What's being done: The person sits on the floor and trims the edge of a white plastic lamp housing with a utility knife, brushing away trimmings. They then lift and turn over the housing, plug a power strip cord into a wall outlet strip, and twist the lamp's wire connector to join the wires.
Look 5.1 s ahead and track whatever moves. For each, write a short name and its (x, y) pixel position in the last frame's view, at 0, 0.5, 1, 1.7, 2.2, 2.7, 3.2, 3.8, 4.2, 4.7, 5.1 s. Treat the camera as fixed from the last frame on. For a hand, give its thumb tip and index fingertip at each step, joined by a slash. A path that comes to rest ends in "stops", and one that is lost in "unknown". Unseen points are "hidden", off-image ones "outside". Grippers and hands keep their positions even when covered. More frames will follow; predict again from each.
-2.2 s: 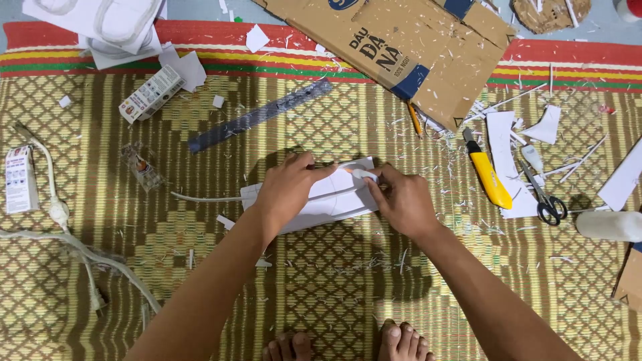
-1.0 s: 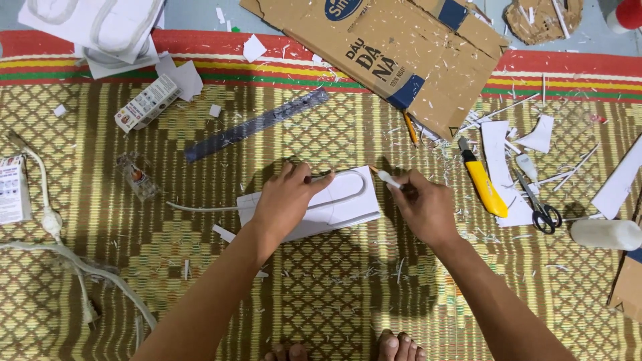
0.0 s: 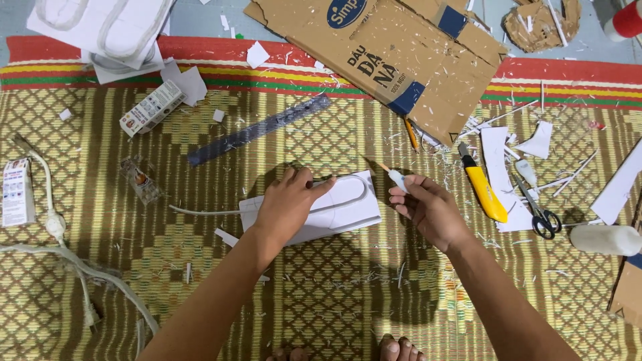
small white glue bottle with orange nozzle: (397, 178) (387, 180) (377, 186) (396, 159) (357, 161) (360, 165) (367, 160) (377, 161) (353, 188) (347, 189) (345, 188)
left hand: (308, 192)/(330, 186) (309, 190)/(331, 185) (307, 192)/(331, 185) (309, 191)/(330, 185) (315, 190)/(332, 182) (307, 195)/(328, 180) (284, 197)/(302, 189) (285, 188)/(307, 185) stops
right hand: (407, 179)/(406, 181) (392, 182)/(395, 179) (383, 187)/(387, 186) (390, 175)/(376, 176) (354, 181)/(348, 175) (359, 181)/(354, 176) (359, 180)/(354, 172) (371, 175)/(356, 169) (364, 197)/(359, 186) (359, 196)/(351, 188) (360, 196)/(353, 189)

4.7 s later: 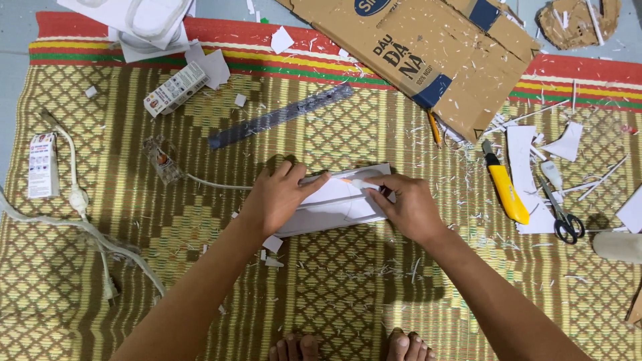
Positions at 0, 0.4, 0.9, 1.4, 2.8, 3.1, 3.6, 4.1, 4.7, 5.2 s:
small white glue bottle with orange nozzle: (363, 185) (361, 184) (358, 187) (357, 186) (354, 161) (356, 158) (357, 158) (360, 164) (336, 191) (336, 192)
left hand: (300, 183)/(323, 176) (297, 186)/(324, 177) (296, 184)/(324, 176) (297, 185)/(324, 177) (295, 188)/(316, 175) (282, 189)/(297, 185) (285, 187)/(304, 180) (281, 185)/(301, 182) (285, 187)/(304, 185) (283, 187)/(307, 185)
right hand: (375, 193)/(367, 183) (376, 193)/(369, 185) (370, 197)/(363, 188) (368, 197)/(363, 187) (349, 181)/(348, 179) (349, 179)/(349, 175) (350, 178)/(350, 175) (367, 183)/(350, 173) (350, 200)/(337, 190) (347, 201)/(336, 191)

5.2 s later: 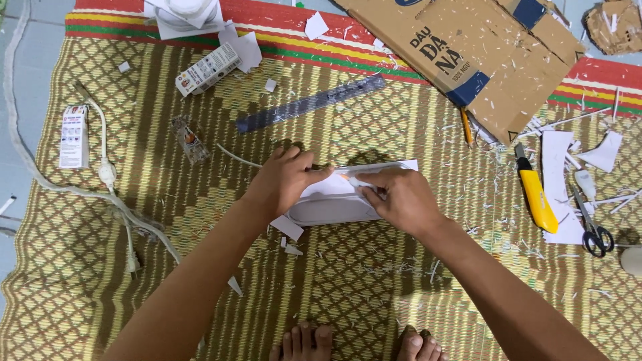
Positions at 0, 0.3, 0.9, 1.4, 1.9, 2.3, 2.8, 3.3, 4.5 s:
small white glue bottle with orange nozzle: (358, 182) (358, 183) (373, 183) (386, 154) (368, 165) (381, 160) (375, 165) (394, 170) (412, 158)
white rectangular board with a curved strip: (348, 196) (349, 195) (347, 194) (345, 195) (345, 194) (348, 195) (347, 194) (341, 191) (375, 175)
left hand: (305, 175)/(329, 174) (304, 175)/(328, 174) (303, 174)/(324, 174) (309, 177)/(332, 171) (311, 174)/(335, 169) (311, 178)/(334, 171) (307, 180)/(332, 171) (283, 188)/(296, 180) (311, 182)/(332, 170)
right hand: (369, 192)/(358, 181) (367, 192)/(358, 183) (382, 192)/(377, 183) (387, 172)/(365, 165) (373, 175)/(357, 177) (378, 176)/(358, 172) (374, 176)/(364, 180) (399, 192)/(377, 182) (416, 171)/(425, 162)

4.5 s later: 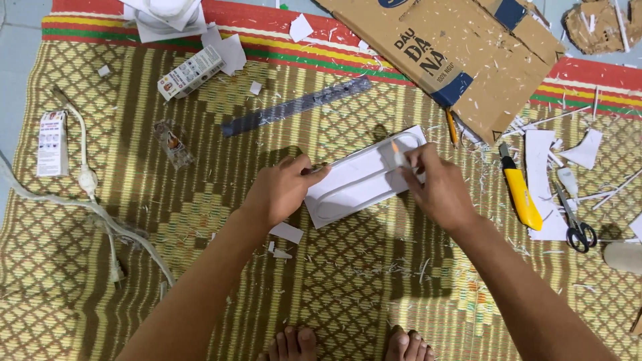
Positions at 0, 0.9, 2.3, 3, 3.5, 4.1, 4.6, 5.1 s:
small white glue bottle with orange nozzle: (401, 160) (360, 174) (367, 152) (361, 158) (359, 177) (341, 186) (341, 188) (355, 185)
left hand: (301, 186)/(322, 174) (306, 184)/(314, 184) (303, 190)/(323, 175) (304, 193)/(326, 176) (284, 197)/(305, 185) stops
right hand: (405, 174)/(415, 165) (364, 179)/(360, 171) (370, 172)/(349, 165) (365, 172)/(347, 171) (365, 185)/(369, 164) (347, 192)/(342, 185) (345, 192)/(344, 187) (362, 191)/(361, 186)

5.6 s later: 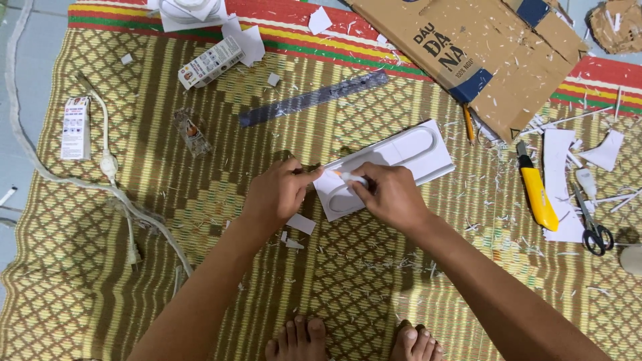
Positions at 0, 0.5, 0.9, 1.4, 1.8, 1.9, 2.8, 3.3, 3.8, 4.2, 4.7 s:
small white glue bottle with orange nozzle: (352, 178) (385, 164) (375, 148) (362, 153) (371, 170) (360, 181) (345, 182) (346, 181) (351, 182) (338, 187) (337, 185)
left hand: (299, 188)/(318, 175) (297, 186)/(319, 173) (315, 177)/(334, 168) (313, 178)/(333, 167) (299, 187)/(303, 168) (303, 185)/(310, 174) (304, 185)/(301, 191) (306, 183)/(305, 189) (301, 183)/(300, 193) (301, 182)/(300, 188) (298, 183)/(297, 194)
right hand: (355, 183)/(354, 179) (387, 174)/(393, 156) (378, 167)/(356, 159) (363, 165)/(356, 164) (379, 180)/(377, 157) (368, 189)/(364, 177) (349, 187)/(346, 182) (348, 188)/(348, 185) (354, 191)/(356, 185) (342, 192)/(338, 189) (343, 191)/(337, 187)

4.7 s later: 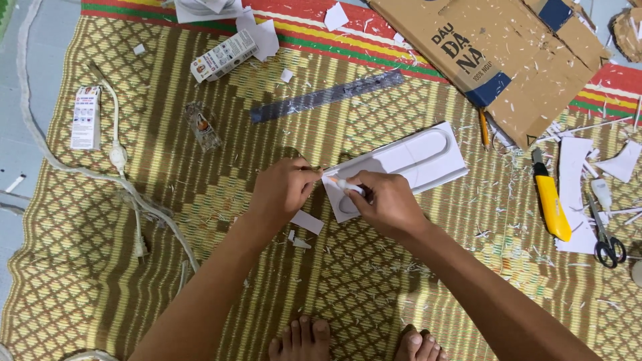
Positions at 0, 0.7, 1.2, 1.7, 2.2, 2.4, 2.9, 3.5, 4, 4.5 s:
small white glue bottle with orange nozzle: (347, 186) (350, 185) (349, 186) (358, 185) (407, 173) (436, 169) (453, 157) hidden (504, 125) (377, 94)
left hand: (309, 182)/(307, 193) (310, 183)/(306, 193) (309, 183)/(310, 191) (309, 183)/(311, 189) (312, 186)/(328, 171) (315, 183)/(333, 172) (319, 191)/(333, 176) unknown
right hand: (353, 192)/(347, 187) (353, 191)/(352, 191) (353, 193)/(351, 191) (361, 193)/(363, 191) (400, 182)/(409, 176) (434, 176)/(441, 170) (452, 170)/(456, 153) outside (488, 168)/(453, 139) (393, 145)/(396, 131)

